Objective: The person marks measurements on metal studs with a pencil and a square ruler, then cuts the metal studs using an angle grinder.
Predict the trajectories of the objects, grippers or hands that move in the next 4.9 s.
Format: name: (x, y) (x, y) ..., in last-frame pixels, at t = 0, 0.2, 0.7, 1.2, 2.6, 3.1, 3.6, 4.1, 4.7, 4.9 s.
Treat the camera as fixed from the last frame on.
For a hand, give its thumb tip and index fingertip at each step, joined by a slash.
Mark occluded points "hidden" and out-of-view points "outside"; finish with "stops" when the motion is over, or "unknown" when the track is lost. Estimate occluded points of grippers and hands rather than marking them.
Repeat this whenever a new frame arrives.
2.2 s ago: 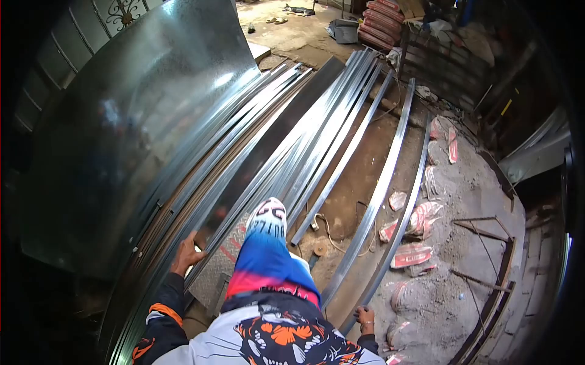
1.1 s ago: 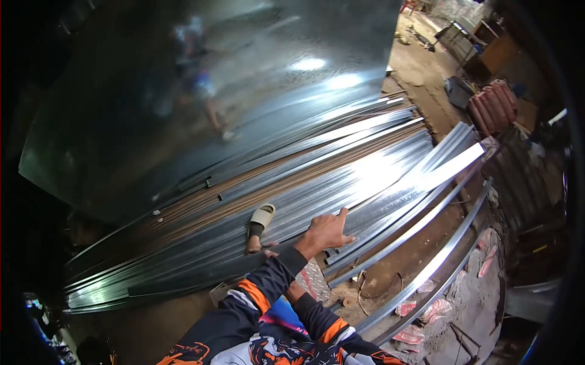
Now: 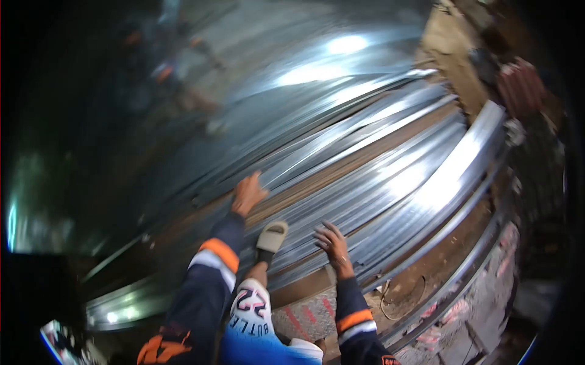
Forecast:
short galvanized metal stud: (352, 128) (321, 131) (406, 122) stops
left hand: (265, 192)/(258, 173) (255, 174)/(251, 162) (237, 256)/(232, 247) outside outside outside outside outside (400, 337)/(393, 332) (437, 319)/(431, 314)
right hand: (328, 232)/(325, 223) (331, 304)/(329, 302) (341, 327)/(339, 323) outside/(395, 361) outside outside outside outside outside (468, 344)/(467, 340)

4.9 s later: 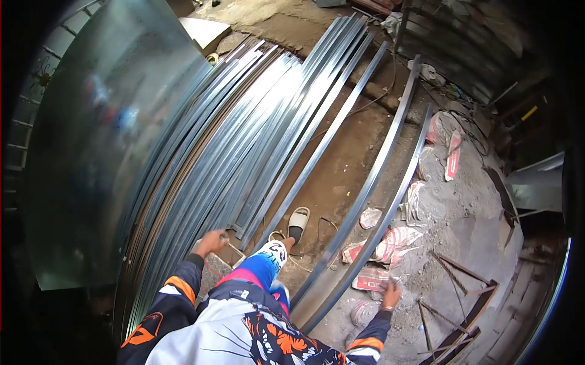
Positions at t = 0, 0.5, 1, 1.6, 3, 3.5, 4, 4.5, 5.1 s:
short galvanized metal stud: hidden hidden hidden hidden (268, 98) (265, 95) (261, 90) (255, 71) (264, 60)
left hand: (228, 242)/(225, 239) (218, 231)/(216, 230) (238, 251)/(236, 253) (258, 141)/(254, 145) (280, 76)/(279, 79) (281, 78)/(280, 79) (277, 81)/(276, 82) (235, 87)/(242, 90) (231, 86)/(238, 88)
right hand: (387, 283)/(387, 278) (361, 271)/(359, 270) (395, 196)/(393, 198) (402, 116)/(401, 120) (285, 62)/(292, 60) (284, 62)/(293, 60) (281, 48)/(286, 48) (280, 35)/(287, 35) (315, 68)/(321, 73)

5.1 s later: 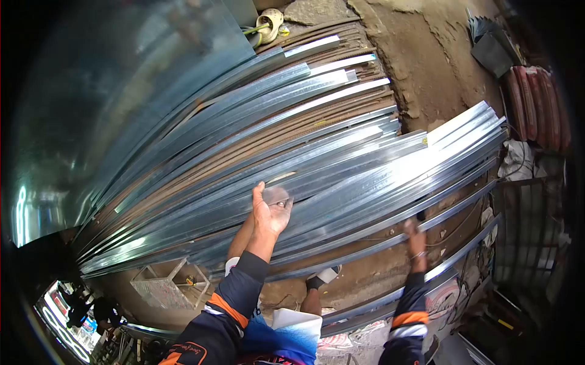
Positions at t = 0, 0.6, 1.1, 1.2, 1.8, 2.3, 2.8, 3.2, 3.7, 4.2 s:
short galvanized metal stud: (352, 164) (339, 144) (322, 132) (322, 128) (334, 139) stops
long galvanized metal stud: hidden hidden (377, 164) (377, 164) (369, 162) (380, 158) (396, 206) (391, 208) (382, 213) (382, 213)
long galvanized metal stud: hidden hidden hidden hidden hidden (413, 218) (413, 218) (413, 218) (413, 218) (379, 197)
left hand: (260, 182)/(271, 185) (268, 158)/(277, 162) (267, 148)/(274, 153) (268, 147)/(275, 154) (355, 194)/(341, 175) (357, 203)/(342, 181) (381, 233)/(374, 217) (380, 229)/(374, 217) (370, 217)/(371, 201) (352, 193)/(340, 192)
right hand: (406, 222)/(405, 226) (316, 271)/(315, 270) (303, 280)/(299, 280) (300, 279)/(295, 279) (300, 262)/(295, 260) (323, 271)/(316, 267) (328, 272)/(322, 269) (335, 277)/(330, 275) (334, 275)/(327, 272) (326, 266)/(320, 265)

